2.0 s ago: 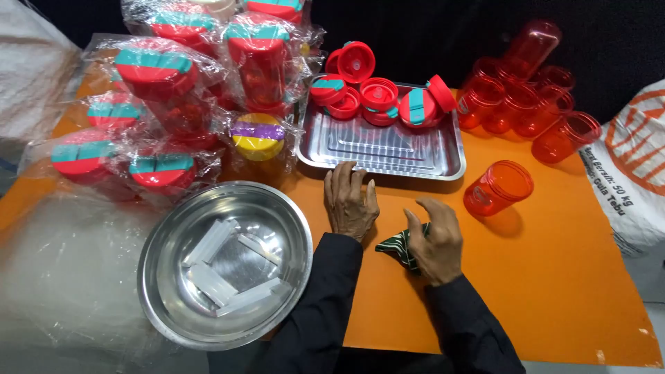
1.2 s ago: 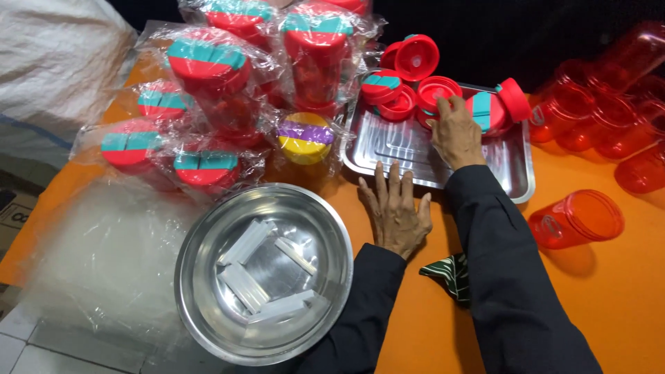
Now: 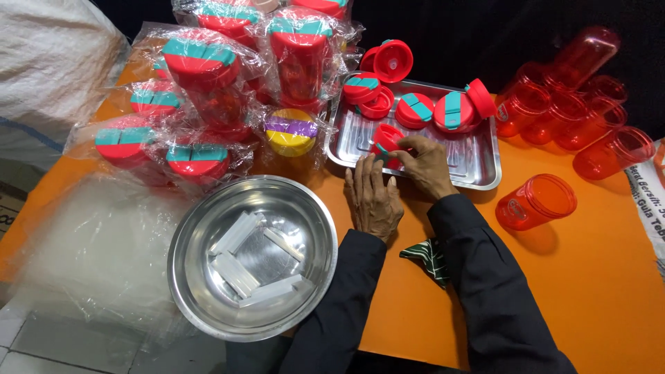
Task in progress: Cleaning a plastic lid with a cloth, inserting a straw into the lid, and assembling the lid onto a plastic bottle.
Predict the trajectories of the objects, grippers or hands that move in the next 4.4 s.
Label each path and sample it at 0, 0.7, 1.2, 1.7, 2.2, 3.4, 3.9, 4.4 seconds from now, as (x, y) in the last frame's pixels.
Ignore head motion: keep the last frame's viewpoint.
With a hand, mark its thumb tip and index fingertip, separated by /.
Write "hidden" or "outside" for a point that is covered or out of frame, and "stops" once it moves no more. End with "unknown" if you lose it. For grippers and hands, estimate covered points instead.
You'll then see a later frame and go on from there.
red plastic lid with teal flaps: (387, 144) (401, 183) (380, 184) (380, 187) (386, 203) (391, 195) (374, 192) (382, 195)
green and white patterned cloth: (427, 258) (427, 258) (438, 249) (440, 218) (392, 181) (429, 189) (394, 201) (399, 187)
left hand: (390, 179)/(382, 161) (418, 196)/(384, 161) (359, 179)/(368, 160) (348, 174)/(369, 172) (368, 171)/(387, 168) (371, 169)/(386, 178) (360, 177)/(369, 172) (370, 174)/(388, 172)
right hand: (391, 153)/(395, 144) (412, 176)/(409, 175) (420, 255)/(444, 236) (477, 218)/(473, 236) (405, 199)/(397, 185) (451, 187)/(448, 181) (411, 230)/(396, 202) (424, 216)/(399, 192)

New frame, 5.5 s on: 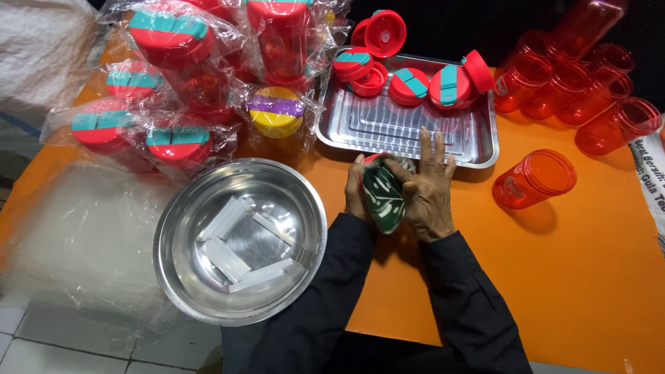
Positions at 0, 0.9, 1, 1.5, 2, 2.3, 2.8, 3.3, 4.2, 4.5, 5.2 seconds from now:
red plastic lid with teal flaps: (378, 172) (370, 174) (372, 175) (371, 174) (379, 180) (384, 180) (390, 178) (388, 172) (378, 169) (383, 171) (377, 168)
green and white patterned cloth: (383, 194) (412, 156) (400, 161) (388, 173) (384, 184) (392, 178) (399, 181) (398, 179) (388, 185) (391, 178) (424, 166)
left hand: (375, 154)/(384, 146) (342, 152)/(375, 159) (351, 153)/(375, 155) (351, 151)/(368, 152) (369, 154)/(396, 164) (365, 157)/(387, 166) (376, 161)/(393, 161) (379, 158)/(390, 148) (358, 148)/(378, 153) (374, 153)/(385, 160) (365, 154)/(372, 159)
right hand: (406, 187)/(385, 160) (423, 166)/(436, 172) (409, 171)/(418, 173) (392, 194)/(398, 169) (384, 191)/(382, 166) (378, 191)/(381, 170) (389, 184)/(401, 165) (392, 181)/(395, 162) (378, 191)/(390, 183) (387, 178)/(384, 187) (448, 164)/(457, 173)

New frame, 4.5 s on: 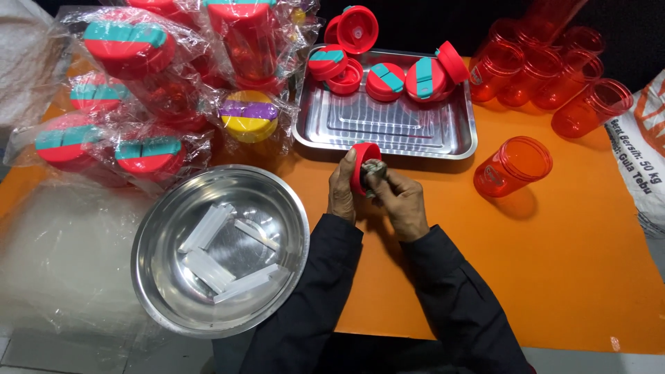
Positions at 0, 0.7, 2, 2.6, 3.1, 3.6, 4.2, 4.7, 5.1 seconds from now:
red plastic lid with teal flaps: (365, 168) (359, 165) (354, 170) (357, 168) (360, 180) (362, 191) (356, 180) (341, 175) (360, 192)
green and white patterned cloth: (373, 175) (406, 161) (371, 172) (375, 172) (357, 179) (382, 169) (378, 166) (361, 173) (364, 170)
left hand: (353, 151)/(366, 157) (345, 152)/(354, 157) (345, 149)/(358, 149) (341, 149)/(357, 157) (335, 155)/(381, 144) (356, 165)/(362, 158) (337, 152)/(360, 147) (315, 158)/(341, 156) (350, 155)/(376, 154)
right hand: (368, 175)/(367, 184) (428, 157)/(438, 166) (366, 193)/(359, 173) (372, 189)/(367, 168) (356, 194)/(347, 180) (382, 180)/(379, 160) (385, 179)/(381, 157) (363, 198)/(363, 172) (366, 189)/(357, 172)

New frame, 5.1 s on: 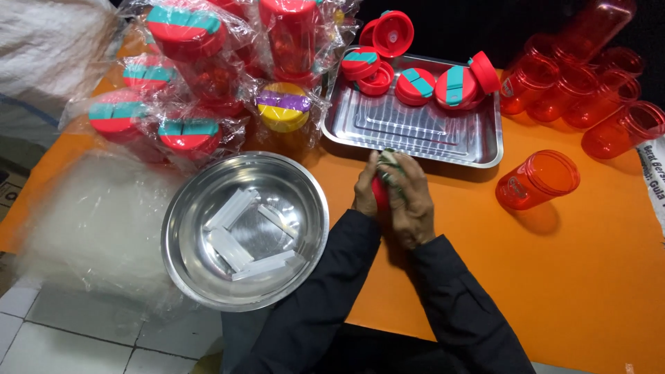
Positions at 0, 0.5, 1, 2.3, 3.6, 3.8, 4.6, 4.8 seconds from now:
red plastic lid with teal flaps: (381, 189) (385, 164) (401, 192) (384, 171) (386, 163) (382, 163) (368, 164) (381, 163)
green and white patterned cloth: (390, 166) (392, 175) (412, 162) (407, 177) (396, 181) (402, 169) (386, 176) (380, 172)
left hand: (376, 152)/(401, 154) (377, 146)/(388, 154) (411, 163)/(414, 165) (369, 151)/(376, 162) (380, 147)/(381, 156) (396, 147)/(410, 161) (352, 146)/(374, 143) (369, 147)/(399, 145)
right hand: (389, 185)/(383, 167) (384, 200)/(383, 174) (419, 178)/(415, 162) (399, 198)/(406, 182) (386, 205)/(389, 176) (394, 192)/(393, 165) (376, 201)/(376, 172) (376, 200)/(369, 173)

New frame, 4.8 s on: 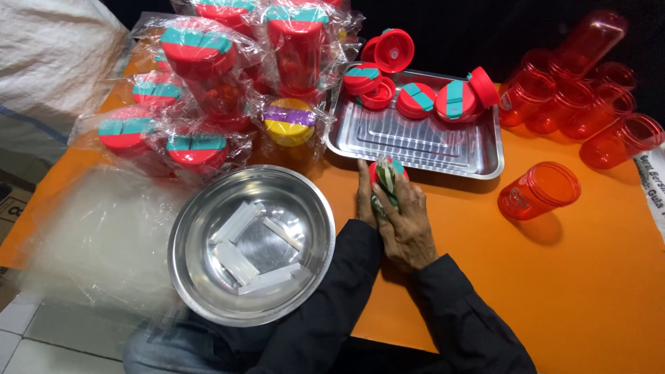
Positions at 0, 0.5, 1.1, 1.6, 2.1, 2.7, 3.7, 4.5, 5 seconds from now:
red plastic lid with teal flaps: (386, 178) (397, 173) (390, 183) (398, 198) (393, 186) (404, 207) (386, 184) (413, 203) (408, 200)
green and white patterned cloth: (386, 186) (406, 178) (421, 179) (412, 176) (418, 184) (418, 178) (405, 189) (431, 175) (430, 172)
left hand: (374, 162)/(403, 159) (391, 158)/(405, 168) (364, 165)/(386, 170) (396, 164)/(417, 167) (369, 173)/(380, 168) (402, 170)/(427, 186) (371, 162)/(400, 166) (407, 178)/(427, 197) (399, 172)/(418, 185)
right hand: (381, 214)/(375, 188) (392, 199)/(391, 173) (411, 206)/(411, 192) (407, 196)/(401, 171) (417, 198)/(411, 187) (411, 199)/(407, 175) (391, 213)/(397, 188) (426, 191)/(429, 175) (432, 189)/(424, 171)

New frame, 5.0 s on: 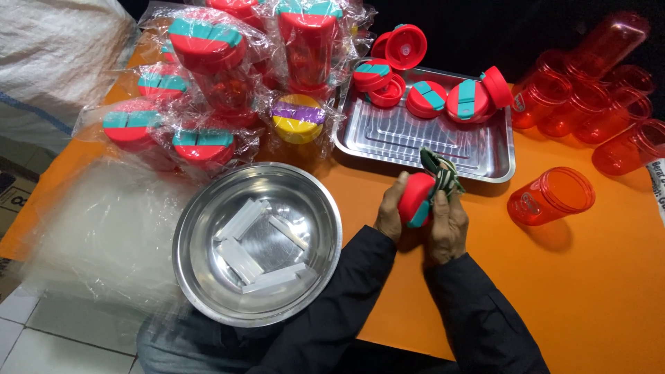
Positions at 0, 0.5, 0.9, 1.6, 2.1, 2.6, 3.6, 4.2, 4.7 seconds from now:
red plastic lid with teal flaps: (418, 201) (399, 177) (408, 174) (426, 210) (407, 193) (409, 190) (403, 189) (411, 195) (411, 209)
green and white patterned cloth: (441, 172) (424, 188) (414, 187) (441, 178) (434, 189) (426, 189) (416, 225) (455, 231) (497, 265)
left hand: (410, 172)/(429, 186) (381, 162)/(390, 163) (402, 164)/(417, 170) (430, 191)/(420, 170) (386, 175)/(403, 163) (398, 173)/(411, 192) (415, 179)/(397, 171) (440, 204)/(407, 173) (439, 233)/(408, 184)
right hand: (442, 190)/(434, 171) (408, 206)/(417, 188) (401, 214)/(400, 187) (438, 198)/(428, 181) (428, 199)/(422, 196) (412, 209)/(419, 179) (406, 222)/(405, 228) (434, 242)/(471, 208) (504, 273)/(531, 281)

